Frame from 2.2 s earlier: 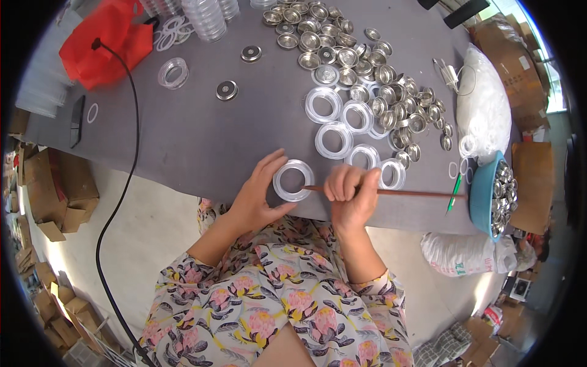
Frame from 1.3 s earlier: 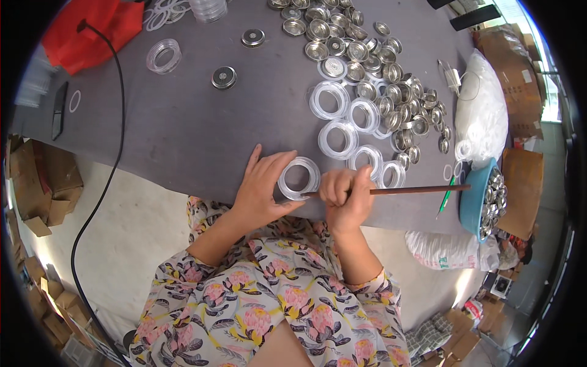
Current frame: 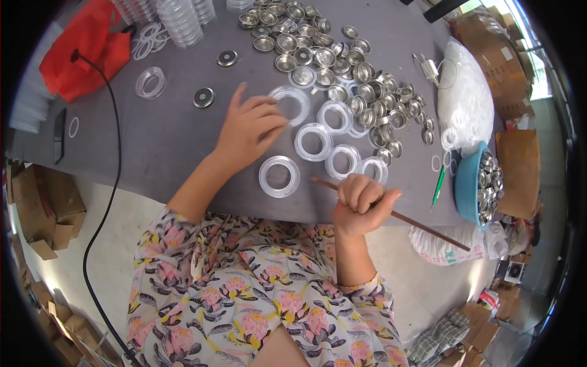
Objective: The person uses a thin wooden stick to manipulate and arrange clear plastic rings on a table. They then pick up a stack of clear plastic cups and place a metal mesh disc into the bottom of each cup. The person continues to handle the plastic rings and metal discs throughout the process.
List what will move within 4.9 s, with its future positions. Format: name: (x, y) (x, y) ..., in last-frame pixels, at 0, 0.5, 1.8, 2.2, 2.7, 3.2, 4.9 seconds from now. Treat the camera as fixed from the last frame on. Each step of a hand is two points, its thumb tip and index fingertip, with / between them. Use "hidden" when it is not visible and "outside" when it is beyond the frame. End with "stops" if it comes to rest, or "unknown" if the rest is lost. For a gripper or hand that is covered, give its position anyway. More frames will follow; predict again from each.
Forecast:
thin brown wooden stick: (393, 214) (387, 205) (363, 184) (377, 214) (404, 228) (402, 222) (379, 188)
clear plastic ring: (289, 106) (280, 178) (286, 180) (285, 177) (285, 186) hidden hidden
clear plastic ring: (314, 142) (314, 142) (314, 142) (314, 142) (315, 136) (284, 179) (288, 180)
left hand: (277, 131)/(283, 126) (275, 204)/(283, 174) (293, 205)/(285, 157) (293, 199)/(285, 149) (311, 158)/(311, 153) (267, 203)/(278, 195) (293, 207)/(281, 185)
right hand: (404, 191)/(363, 212) (391, 179)/(352, 210) (345, 150)/(318, 184) (372, 187)/(340, 214) (418, 206)/(376, 224) (416, 200)/(369, 223) (362, 159)/(338, 205)

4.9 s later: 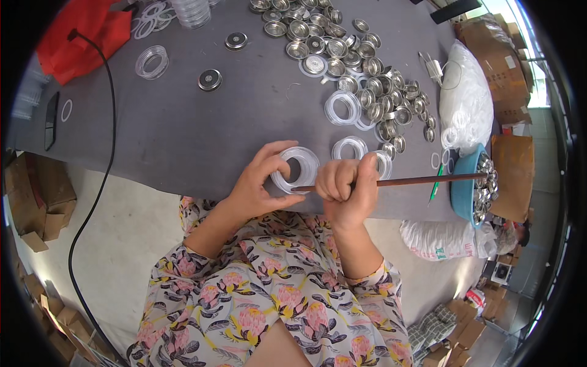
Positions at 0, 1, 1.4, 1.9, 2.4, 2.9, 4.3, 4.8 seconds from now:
thin brown wooden stick: (393, 183) (392, 176) (377, 171) (399, 181) (398, 198) (374, 193) (418, 213) (422, 232)
left hand: (299, 198)/(288, 175) (302, 198)/(287, 140) (301, 197)/(289, 147) (298, 196)/(288, 177) (297, 197)/(281, 183) (300, 194)/(283, 169) (306, 159)/(308, 130) (315, 132)/(325, 126)
right hand: (378, 153)/(351, 198) (374, 147)/(348, 191) (371, 142)/(340, 183) (391, 152)/(363, 198) (402, 166)/(361, 197) (375, 160)/(336, 196) (433, 189)/(391, 210) (437, 212)/(396, 229)

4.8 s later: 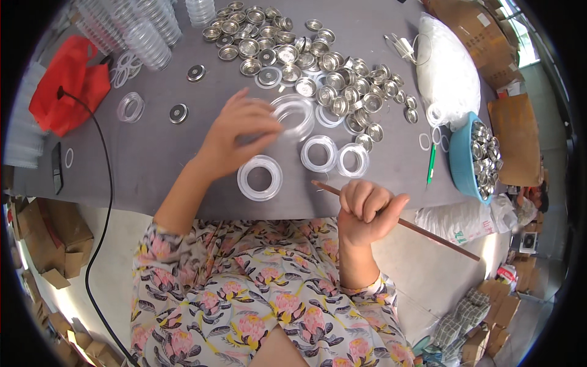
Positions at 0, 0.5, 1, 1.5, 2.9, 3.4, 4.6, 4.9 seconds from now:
thin brown wooden stick: (398, 220) (377, 203) (355, 192) (345, 164) (363, 188) (361, 152) (343, 151) (331, 132)
clear plastic ring: (293, 117) (261, 177) stops
left hand: (271, 141)/(279, 133) (260, 204)/(261, 169) (275, 206)/(262, 153) (276, 207)/(263, 153) (276, 205)/(260, 159) (271, 203)/(258, 190) (276, 199)/(257, 158) (277, 200)/(257, 157)
right hand: (412, 195)/(368, 222) (382, 172)/(344, 213) (333, 152)/(310, 191) (319, 133)/(302, 190) (343, 143)/(316, 186) (345, 121)/(332, 176) (280, 121)/(287, 172) (305, 110)/(295, 166)

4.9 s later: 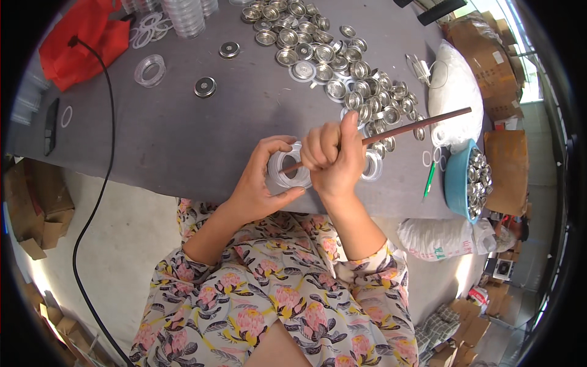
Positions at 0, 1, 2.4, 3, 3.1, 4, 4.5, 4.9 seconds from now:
thin brown wooden stick: (378, 137) hidden (395, 164) (409, 154) (408, 154) (410, 159) (411, 162) (409, 167)
clear plastic ring: hidden (340, 154) (305, 162) stops
left hand: (299, 192)/(289, 146) (300, 189)/(291, 149) (309, 192)/(302, 134) (303, 193)/(295, 177) (304, 193)/(295, 176) (305, 194)/(299, 169) (304, 193)/(295, 170) (303, 192)/(292, 172)
right hand: (359, 112)/(337, 160) (341, 166)/(342, 163) (398, 139)/(363, 181) (404, 128)/(378, 179) (405, 128)/(379, 177) (411, 134)/(385, 181) (420, 136)/(394, 182) (412, 143)/(382, 190)

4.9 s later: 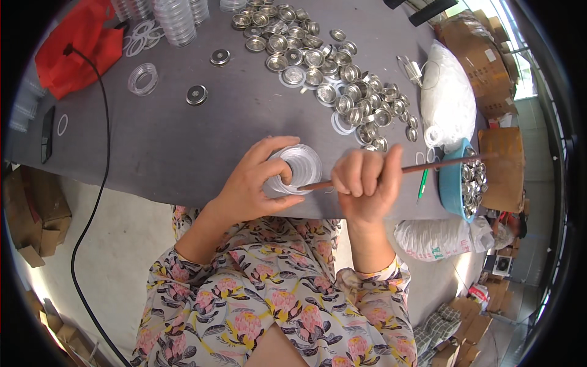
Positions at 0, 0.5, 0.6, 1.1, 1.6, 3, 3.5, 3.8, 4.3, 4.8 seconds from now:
thin brown wooden stick: (400, 171) (394, 165) (407, 166) (392, 167) (412, 169) (413, 172) (411, 151) (390, 141) (383, 134) (352, 184)
clear plastic ring: (370, 174) (370, 174) (370, 174) (370, 174) (370, 174) (370, 174) (370, 174) (370, 174) (370, 174) (358, 167)
left hand: (295, 198)/(284, 178) (301, 199)/(293, 145) (301, 199)/(293, 146) (303, 196)/(292, 143) stops
right hand: (403, 146)/(374, 194) (381, 132)/(350, 173) (378, 128)/(353, 173) (367, 134)/(340, 189) (361, 133)/(344, 183) (382, 134)/(359, 186) (373, 120)/(354, 173) (369, 108)/(343, 158) (369, 112)/(350, 159) (354, 184)/(357, 179)

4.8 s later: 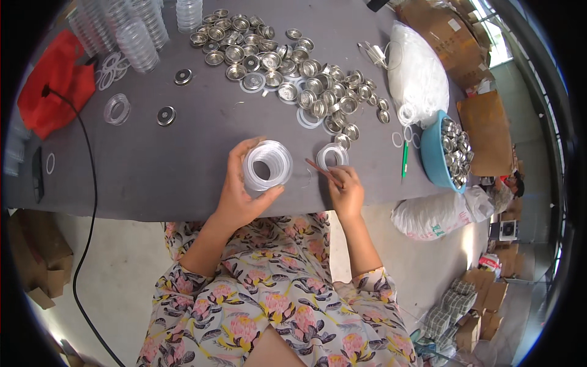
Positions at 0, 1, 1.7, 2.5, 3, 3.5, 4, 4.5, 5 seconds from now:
thin brown wooden stick: (328, 176) (373, 160) (382, 162) (380, 196) (381, 155) (365, 138) (380, 164) (356, 179) (370, 172)
clear plastic ring: (332, 158) (275, 165) stops
left hand: (279, 189)/(256, 141) (278, 196)/(262, 136) (281, 194)/(269, 142) stops
right hand: (331, 176)/(332, 170) (374, 136)/(333, 176) (303, 153)/(304, 175) (301, 145)/(312, 162) (283, 123)/(292, 141) (270, 141)/(276, 161) (310, 130)/(301, 148) (291, 145)/(281, 156) (299, 155)/(291, 180)

